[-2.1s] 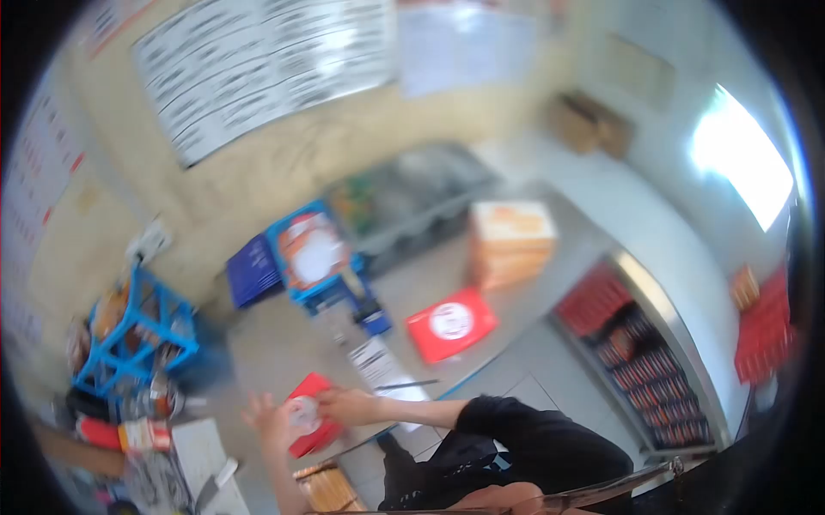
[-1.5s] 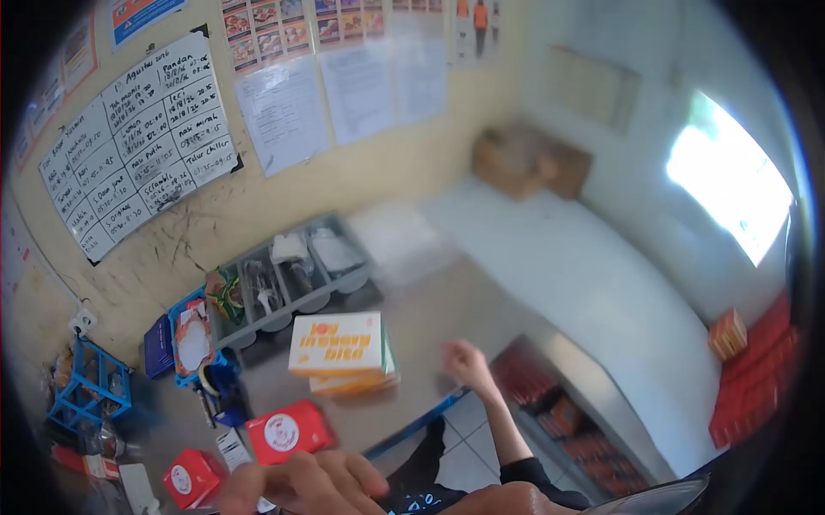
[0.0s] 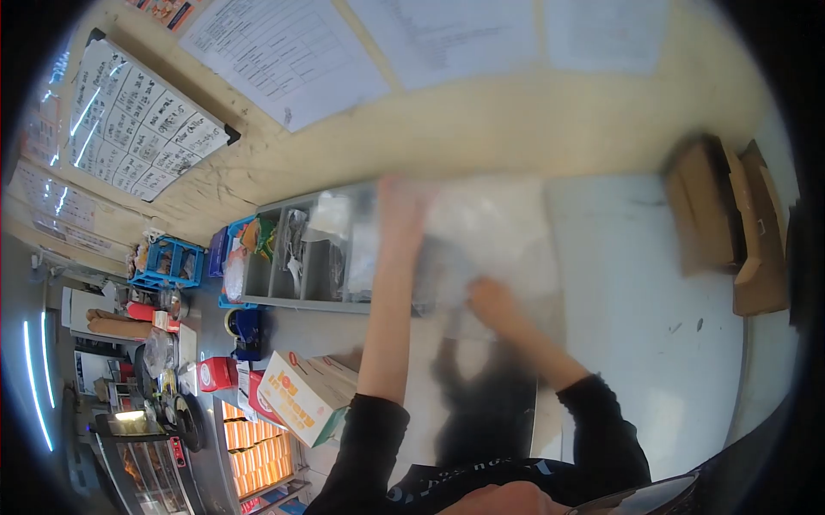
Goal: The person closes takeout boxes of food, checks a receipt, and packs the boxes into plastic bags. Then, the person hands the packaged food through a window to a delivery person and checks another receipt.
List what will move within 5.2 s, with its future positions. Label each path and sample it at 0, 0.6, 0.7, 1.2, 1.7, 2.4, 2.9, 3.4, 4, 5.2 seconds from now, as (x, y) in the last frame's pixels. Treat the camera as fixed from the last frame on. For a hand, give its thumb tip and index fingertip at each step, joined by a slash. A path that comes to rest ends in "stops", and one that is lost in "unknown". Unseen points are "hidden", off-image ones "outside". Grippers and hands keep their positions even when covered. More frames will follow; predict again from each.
clear plastic bag: (474, 245) (472, 249) (475, 258) (485, 318) (476, 346) (481, 386) outside outside outside (284, 508)
left hand: (417, 194)/(402, 175) (472, 267)/(466, 252) (468, 265)/(461, 250) (508, 308)/(494, 280) (482, 367)/(469, 351) (492, 287)/(489, 273) (320, 485)/(367, 474) outside outside outside
right hand: (472, 298)/(470, 288) (476, 247)/(477, 252) (479, 247)/(483, 255) (524, 318)/(515, 307) (490, 378)/(508, 368) (500, 498)/(484, 491) outside outside outside (277, 504)/(279, 503)

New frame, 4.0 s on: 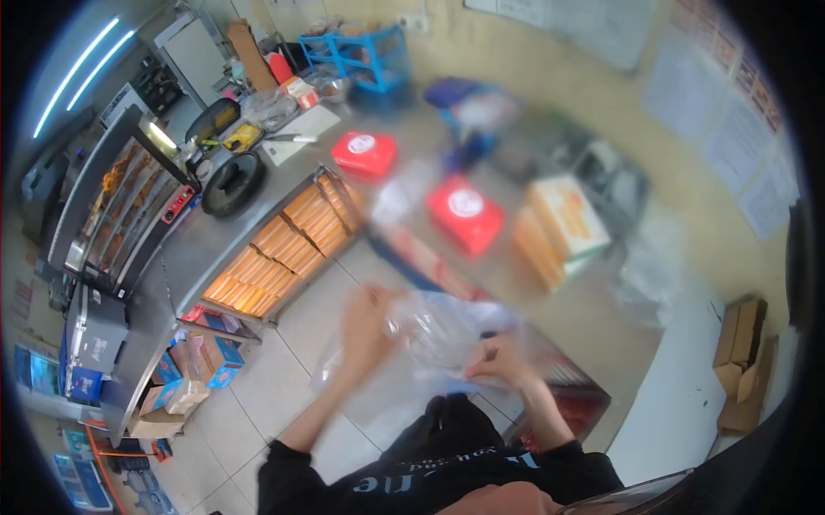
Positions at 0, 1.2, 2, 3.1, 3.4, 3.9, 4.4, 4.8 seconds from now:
red takeout box with round logo: (363, 153) (363, 153) (363, 153) (368, 106) (384, 134) (392, 127) stops
red takeout box with round logo: (465, 214) (465, 214) (465, 214) (465, 214) (465, 214) (456, 204) (391, 146) (363, 127)
clear plastic bag: (419, 348) (323, 332) (301, 141) (362, 111) (362, 112) (370, 113) (351, 101) (347, 88)
left hand: (413, 327)/(410, 297) (289, 364)/(290, 362) (251, 166)/(249, 160) (344, 119)/(348, 105) (333, 128)/(337, 110) (338, 120)/(344, 109) (327, 105)/(332, 95) (323, 107)/(337, 95)
right hand: (465, 370)/(466, 363) (352, 317)/(350, 318) (354, 129)/(355, 129) (346, 93)/(364, 71) (364, 120)/(376, 100) (415, 179)/(431, 149) (361, 121)/(387, 101) (349, 117)/(364, 112)

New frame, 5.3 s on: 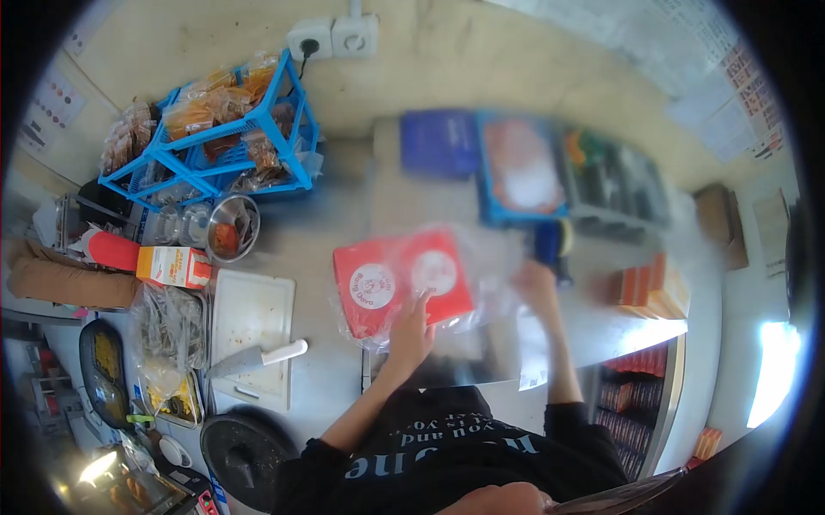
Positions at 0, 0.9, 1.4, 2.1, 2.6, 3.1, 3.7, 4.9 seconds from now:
red takeout box with round logo: (436, 273) (436, 273) (436, 273) (436, 273) (436, 273) hidden hidden (471, 276)
red takeout box with round logo: (370, 286) (370, 286) (370, 286) (370, 286) (370, 286) (370, 286) (370, 286) (378, 311)
clear plastic bag: (419, 286) (565, 328) (526, 378) (437, 328) (458, 338) (444, 340) (465, 311) (454, 307)
white and orange takeout box: (668, 286) (662, 286) (646, 271) (432, 279) (441, 291) (441, 291) (441, 291) (428, 292)
left hand: (429, 325)/(430, 293) (495, 341)/(498, 307) (463, 409)/(454, 388) (465, 362)/(465, 335) (451, 355)/(453, 329) (417, 236)/(420, 225) (481, 324)/(487, 297) (431, 228)/(433, 236)
right hand: (506, 280)/(512, 274) (670, 312)/(675, 263) (639, 372)/(681, 287) (456, 303)/(470, 269) (551, 346)/(546, 349) (506, 336)/(500, 335) (478, 353)/(470, 347) (469, 356)/(466, 348)

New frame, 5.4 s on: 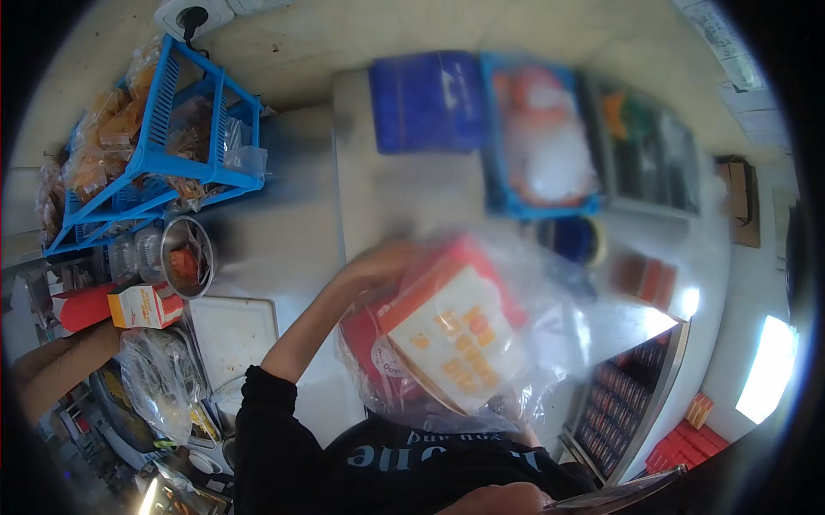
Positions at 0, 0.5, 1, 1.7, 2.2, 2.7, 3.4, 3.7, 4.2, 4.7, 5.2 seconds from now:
red takeout box with round logo: (496, 286) (484, 304) (484, 304) hidden hidden (536, 391) (603, 360) stops
red takeout box with round logo: (379, 350) (381, 383) (381, 383) (381, 383) (381, 383) (411, 397) (421, 365) stops
clear plastic bag: (464, 335) (470, 359) (464, 459) (448, 448) (485, 403) (505, 497) (546, 415) (533, 511) outside (468, 360) (462, 415)
white and orange takeout box: (458, 337) (437, 313) (437, 313) (437, 313) (464, 287) (501, 391) (493, 311) (493, 311) (493, 311) (486, 354) (483, 493)
white and orange takeout box: (661, 285) (661, 285) (661, 285) (661, 285) (661, 285) (661, 285) (671, 284) (759, 349) (372, 356) (403, 365) (397, 494)
left hand: (421, 258)/(429, 254) (493, 477)/(515, 425) (346, 504)/(324, 506) (456, 503)/(468, 488) outside/(433, 510) outside outside outside outside (401, 376)/(356, 351) outside
right hand: (493, 376)/(487, 364) (509, 378)/(501, 361) (615, 350)/(623, 341) (436, 455)/(417, 451) (438, 347)/(411, 351) (674, 374)/(672, 364) (671, 308)/(686, 265) (720, 414)/(773, 372) (385, 393)/(388, 341) (488, 329)/(506, 282) (443, 404)/(434, 397)

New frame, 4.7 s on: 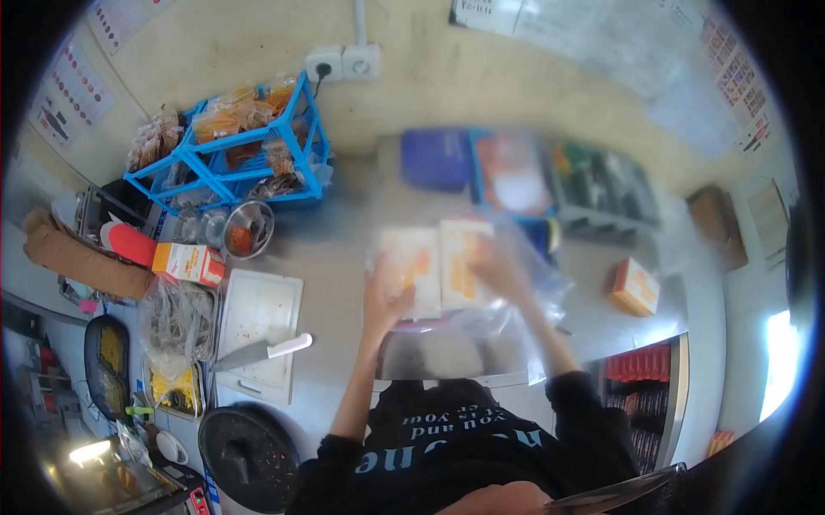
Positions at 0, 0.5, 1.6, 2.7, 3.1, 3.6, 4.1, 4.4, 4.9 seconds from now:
clear plastic bag: (458, 283) (459, 301) (461, 312) (442, 261) (440, 258) (441, 272) (481, 247) (425, 271) (433, 270)
white and orange takeout box: (468, 264) (461, 255) (480, 254) (514, 249) (545, 246) (505, 249) stops
white and orange takeout box: (410, 272) (400, 263) (423, 270) (431, 259) (437, 268) (413, 272) stops
white and orange takeout box: (634, 287) (634, 287) (634, 287) (634, 287) (634, 287) (634, 287) (634, 287) (636, 283) (668, 167)
left hand: (407, 287)/(380, 256) (364, 345)/(368, 336) (381, 258)/(397, 259) (437, 269)/(436, 254) (423, 212)/(409, 186) (498, 264)/(496, 257) (501, 249)/(503, 239) (397, 240)/(391, 195) (418, 229)/(380, 165)
right hand: (471, 265)/(481, 232) (439, 347)/(432, 345) (435, 317)/(425, 310) (561, 226)/(557, 228) (597, 203)/(596, 211) (578, 209)/(576, 212) (645, 218)/(643, 188) (640, 309)/(641, 264) (651, 239)/(656, 149)

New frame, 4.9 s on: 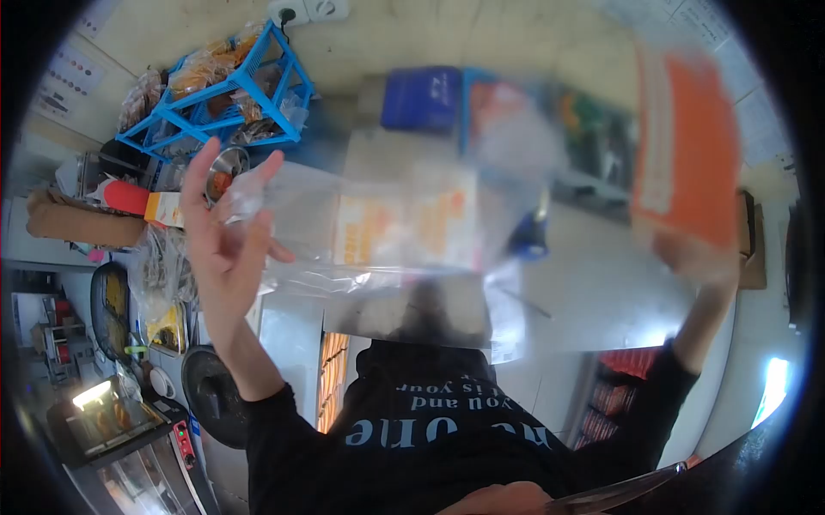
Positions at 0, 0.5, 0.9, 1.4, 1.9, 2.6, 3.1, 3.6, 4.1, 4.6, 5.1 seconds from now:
clear plastic bag: (380, 229) (352, 245) (367, 254) (404, 253) (377, 204) (387, 220) stops
white and orange takeout box: (686, 154) (405, 231) (397, 243) (410, 232) stops
clear plastic spoon: hidden hidden hidden hidden hidden hidden hidden hidden (656, 170) (667, 228) (650, 286)
left hand: (262, 215)/(218, 149) (255, 261)/(205, 167) (297, 293)/(235, 180) (405, 272)/(407, 232) (250, 220)/(240, 167) (504, 331)/(510, 308) (698, 297)/(697, 263) (749, 220)/(750, 206) (677, 181)/(673, 176) (664, 210)/(662, 196) (648, 257)/(647, 268)
right hand: (637, 256)/(673, 121) (409, 270)/(336, 196) (393, 272)/(349, 203) (496, 280)/(497, 250) (587, 283)/(579, 275) (542, 313)/(538, 308) (661, 165)/(663, 162) (674, 163)/(674, 160) (663, 163)/(666, 163) (665, 164)/(666, 157) (645, 162)/(645, 158)

